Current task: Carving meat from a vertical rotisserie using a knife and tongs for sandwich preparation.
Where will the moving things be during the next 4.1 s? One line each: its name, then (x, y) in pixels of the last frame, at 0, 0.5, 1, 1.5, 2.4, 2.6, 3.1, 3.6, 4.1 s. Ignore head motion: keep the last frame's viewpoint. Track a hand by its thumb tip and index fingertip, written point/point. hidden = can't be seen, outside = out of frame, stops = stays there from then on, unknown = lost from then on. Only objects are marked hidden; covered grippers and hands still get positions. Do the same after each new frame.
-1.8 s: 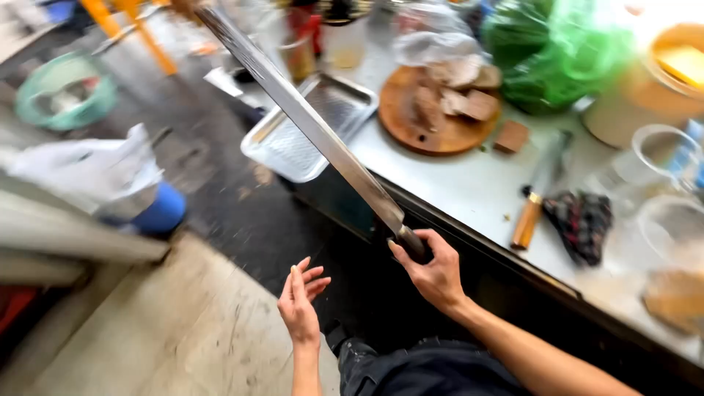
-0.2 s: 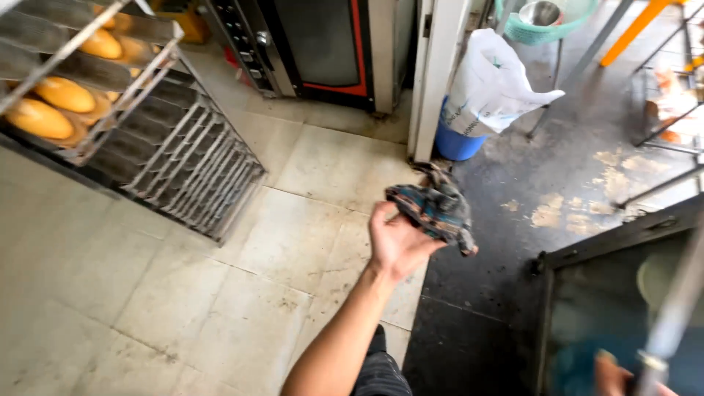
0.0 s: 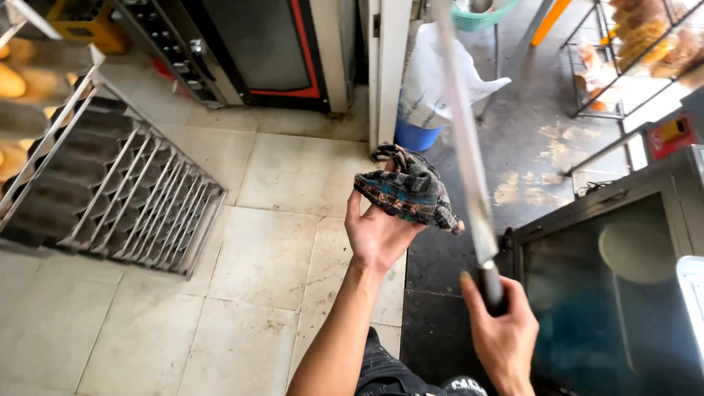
long carving knife: (466, 148) (468, 32) outside (575, 28) outside outside outside outside outside
dark patterned cloth: (409, 191) (517, 72) (617, 35) outside outside outside stops
left hand: (362, 184)/(394, 162) (502, 101)/(506, 96) (618, 52)/(593, 59) outside outside outside outside outside outside
right hand: (470, 285)/(490, 286) (495, 162)/(525, 154) (575, 98)/(600, 101) (580, 103)/(601, 107) outside outside outside/(640, 6) outside outside

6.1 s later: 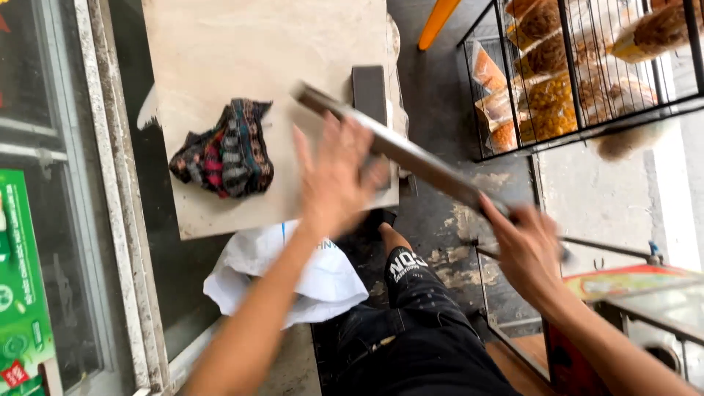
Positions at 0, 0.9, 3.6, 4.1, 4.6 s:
long carving knife: (424, 165) (347, 17) outside outside outside
right hand: (496, 222)/(480, 195) (407, 64)/(397, 48) outside outside outside

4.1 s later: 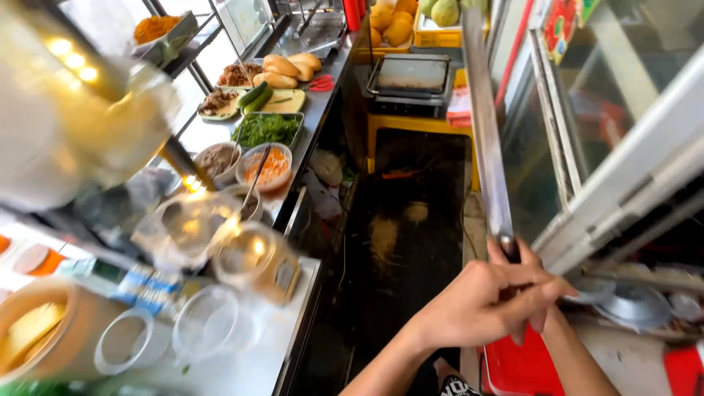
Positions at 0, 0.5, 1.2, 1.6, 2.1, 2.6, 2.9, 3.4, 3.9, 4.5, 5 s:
long carving knife: (488, 137) (420, 51) (388, 13) outside outside outside outside outside outside outside outside
metal tongs: (321, 47) (321, 47) (321, 47) (315, 40) outside outside outside outside outside outside (289, 2)
left hand: (550, 292)/(565, 300) (358, 93)/(367, 110) (329, 34)/(329, 51) (321, 35)/(325, 49) outside outside outside outside outside outside/(294, 2) (296, 6)/(294, 11)
right hand: (489, 248)/(497, 252) (448, 104)/(451, 106) (412, 44)/(414, 43) (384, 5)/(382, 5) outside outside outside outside outside outside outside

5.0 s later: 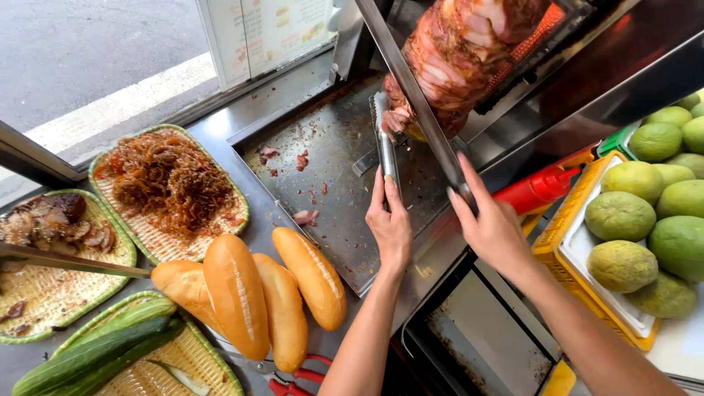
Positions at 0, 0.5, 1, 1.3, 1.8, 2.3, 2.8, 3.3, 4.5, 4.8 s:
long carving knife: (414, 93) (452, 165) (472, 198) (476, 212) (531, 66) outside (478, 26) (464, 104) (424, 130) (470, 184)
metal tongs: (386, 148) (378, 146) (378, 148) (383, 153) (393, 121) (447, 64) (421, 84) (412, 101) (385, 154) (385, 156)
left hand: (391, 184)/(382, 167) (384, 181)/(375, 162) (384, 184)/(374, 165) (388, 192)/(375, 172) (396, 161)/(380, 139) (447, 117)/(437, 94) (414, 132)/(413, 111) (412, 144)/(404, 126) (390, 190)/(380, 170) (389, 188)/(381, 171)
right hand: (454, 202)/(462, 157) (513, 284)/(517, 236) (544, 326)/(547, 269) (549, 341)/(549, 283) (546, 234)/(568, 189) (506, 106)/(531, 51) (486, 145)/(504, 95) (488, 237)/(505, 198) (490, 240)/(492, 193) (547, 301)/(546, 249)

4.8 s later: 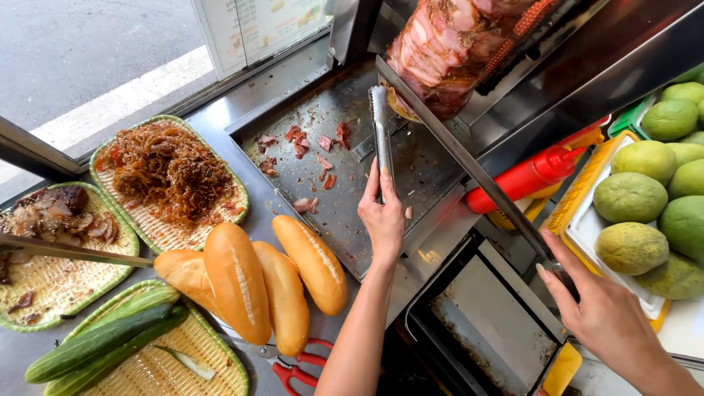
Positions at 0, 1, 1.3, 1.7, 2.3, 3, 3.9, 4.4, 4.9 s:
long carving knife: (471, 167) (470, 208) (509, 85) (515, 43) outside (454, 51) (402, 58) (453, 147) (515, 209)
metal tongs: (382, 141) (371, 175) (401, 124) (421, 41) (429, 34) (410, 73) (389, 117) (381, 129) (378, 125)
meat stack on rotisserie spit: (453, 49) (453, 49) (467, 30) stops
left hand: (387, 173)/(379, 157) (377, 210)/(360, 190) (405, 167)/(387, 147) (420, 99)/(409, 72) (422, 86)/(422, 63) (410, 122)/(403, 99) (394, 154)/(387, 138) (386, 160)/(378, 145) (385, 158)/(375, 144)
right hand: (549, 285)/(548, 232) (550, 317)/(542, 264) (550, 259)/(565, 212) (533, 212)/(554, 171) (478, 74)/(499, 20) (477, 180)/(492, 140) (432, 156)/(438, 112) (518, 259)/(517, 206) (606, 332)/(602, 269)

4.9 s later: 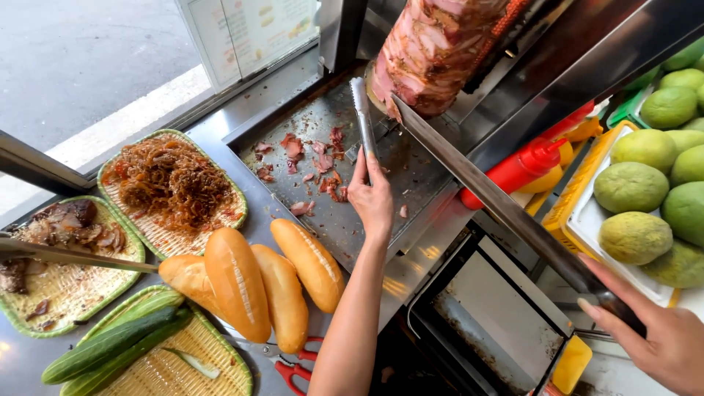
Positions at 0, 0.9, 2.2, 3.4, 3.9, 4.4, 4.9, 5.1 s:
long carving knife: (500, 204) (472, 113) outside (408, 65) (396, 79) (467, 161) (494, 189) (503, 199)
metal tongs: (364, 129) hidden (397, 47) (371, 135) stops
left hand: (372, 160)/(363, 147) (343, 190)/(323, 181) (391, 96)/(391, 82) (378, 168)/(372, 155) (376, 161)/(368, 148) stops
right hand: (593, 319)/(587, 258) (538, 259)/(541, 209) (446, 85)/(457, 34) (450, 175)/(458, 132) (451, 188)/(455, 147) (554, 268)/(548, 209) (589, 298)/(580, 239) (594, 302)/(585, 242)

